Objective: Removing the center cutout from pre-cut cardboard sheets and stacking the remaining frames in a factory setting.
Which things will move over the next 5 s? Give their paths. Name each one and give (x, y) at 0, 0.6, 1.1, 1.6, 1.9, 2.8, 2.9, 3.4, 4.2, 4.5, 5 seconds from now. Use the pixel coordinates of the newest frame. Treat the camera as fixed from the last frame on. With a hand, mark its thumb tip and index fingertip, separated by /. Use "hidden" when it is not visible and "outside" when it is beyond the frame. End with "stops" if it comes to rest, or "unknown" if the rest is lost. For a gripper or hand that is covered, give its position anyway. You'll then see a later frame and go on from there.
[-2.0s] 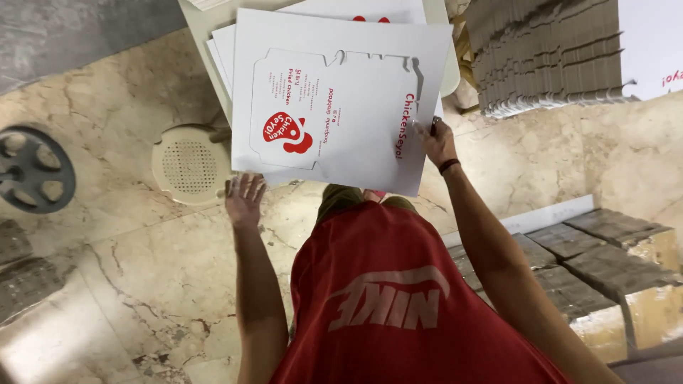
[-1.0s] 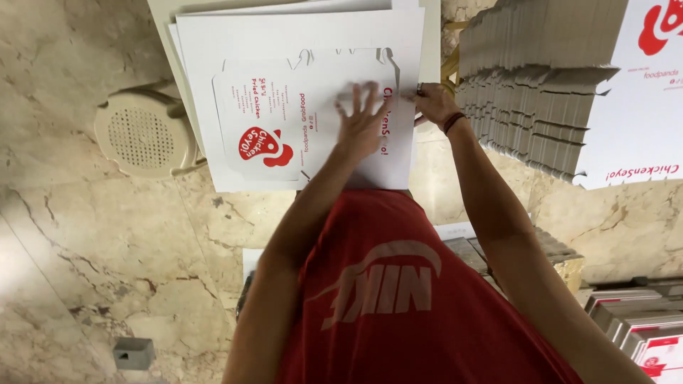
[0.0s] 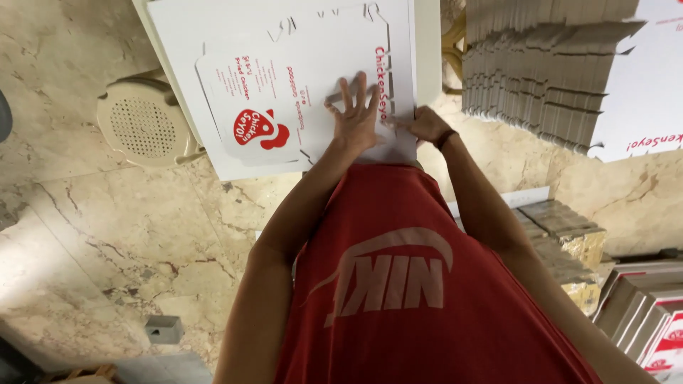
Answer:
white cardboard sheet's outer frame: (293, 81) (298, 87) (304, 78) (287, 77) (278, 70) (284, 80) (283, 81) (290, 90) (289, 81) (302, 72) (305, 76)
printed ChickenSeyo box cutout: (293, 92) (297, 95) (298, 88) (296, 85) (293, 80) (296, 86) (296, 87) (305, 94) (307, 86) (310, 81) (307, 81)
left hand: (387, 144)/(377, 85) (372, 131)/(381, 84) (382, 142)/(384, 86) (367, 137)/(384, 89) (362, 145)/(378, 87) (327, 139)/(355, 100) (322, 136)/(356, 98) (314, 129)/(348, 105) (292, 132)/(302, 102) (226, 151)/(189, 122) (233, 146)/(202, 138)
right hand: (387, 122)/(400, 130) (397, 125)/(406, 146) (397, 141)/(398, 156) (379, 140)/(377, 157) (368, 149)/(376, 166) (352, 155)/(352, 168) (352, 155)/(352, 169) (348, 151)/(348, 153) (318, 156)/(318, 172) (371, 152)/(375, 158) (388, 96)/(414, 89)

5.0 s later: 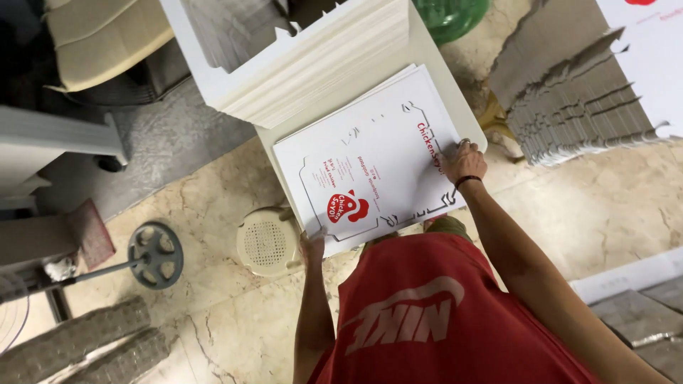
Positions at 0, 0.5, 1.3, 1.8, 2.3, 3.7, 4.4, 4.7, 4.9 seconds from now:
white cardboard sheet's outer frame: (371, 163) (373, 167) (324, 134) outside outside outside outside stops
left hand: (326, 227)/(305, 228) (318, 228)/(299, 226) (278, 214)/(248, 217) (193, 48)/(163, 46) (216, 40)/(168, 17) (211, 36)/(174, 5) (198, 87)/(159, 85) (328, 195)/(300, 190) (345, 194)/(314, 193)
right hand: (439, 159)/(460, 149) (433, 150)/(451, 128) (431, 87)/(444, 35) outside outside outside outside (433, 152)/(445, 132) (432, 156)/(444, 140)

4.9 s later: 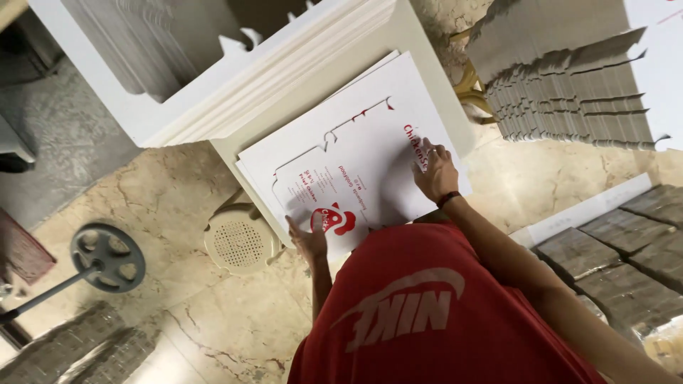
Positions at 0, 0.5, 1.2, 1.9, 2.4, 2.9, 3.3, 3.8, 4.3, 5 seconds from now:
printed ChickenSeyo box cutout: (354, 176) (446, 129) outside stops
left hand: (321, 213)/(286, 214) (378, 157)/(356, 131) outside outside (303, 182)/(278, 171) (266, 159)/(255, 141) (255, 171)/(246, 152) (252, 163)/(250, 151) (252, 165)/(250, 156) (251, 167)/(251, 160)
right hand: (413, 166)/(424, 147) (580, 99)/(568, 92) outside outside (483, 157)/(497, 146) (466, 172)/(472, 167) (462, 174)/(469, 164) (456, 175)/(466, 168) (451, 170)/(466, 169) (450, 170)/(465, 170)

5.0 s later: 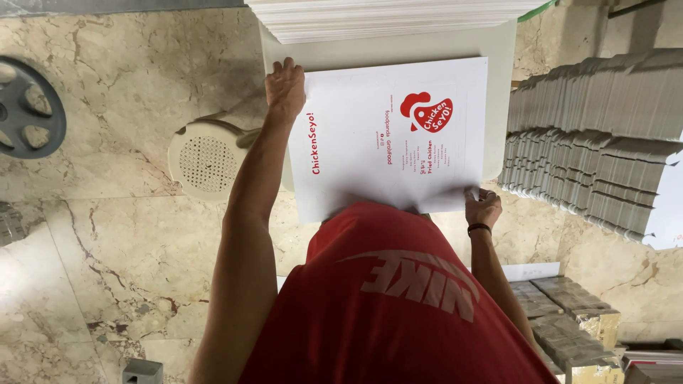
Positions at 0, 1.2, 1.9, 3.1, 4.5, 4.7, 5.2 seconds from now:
pre-cut ChickenSeyo cardboard sheet: (387, 139) (386, 137) (383, 132) (388, 155) (393, 162) (394, 163) (394, 154)
left hand: (291, 89)/(295, 83) (297, 87)/(300, 67) (412, 68)/(421, 61) (295, 210)/(286, 197) (457, 184)/(441, 144) (448, 180)/(442, 138) (426, 163)/(450, 126)
right hand: (467, 186)/(477, 192) (469, 187)/(477, 192) (464, 192)/(477, 191) (453, 203)/(447, 203) (464, 209)/(463, 210) (465, 216)/(465, 222) (495, 115)/(478, 120)

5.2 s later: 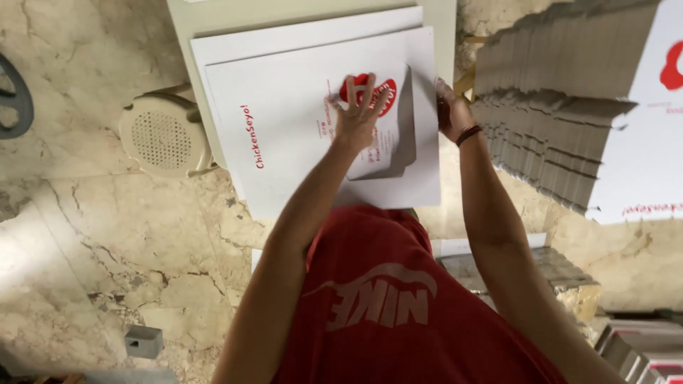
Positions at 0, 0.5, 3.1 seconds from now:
pre-cut ChickenSeyo cardboard sheet: (326, 128) (323, 120) (305, 99)
left hand: (366, 137)/(388, 95) (365, 131)/(387, 95) (357, 149)/(355, 120)
right hand: (433, 81)/(421, 87) (400, 72)/(399, 81) unknown

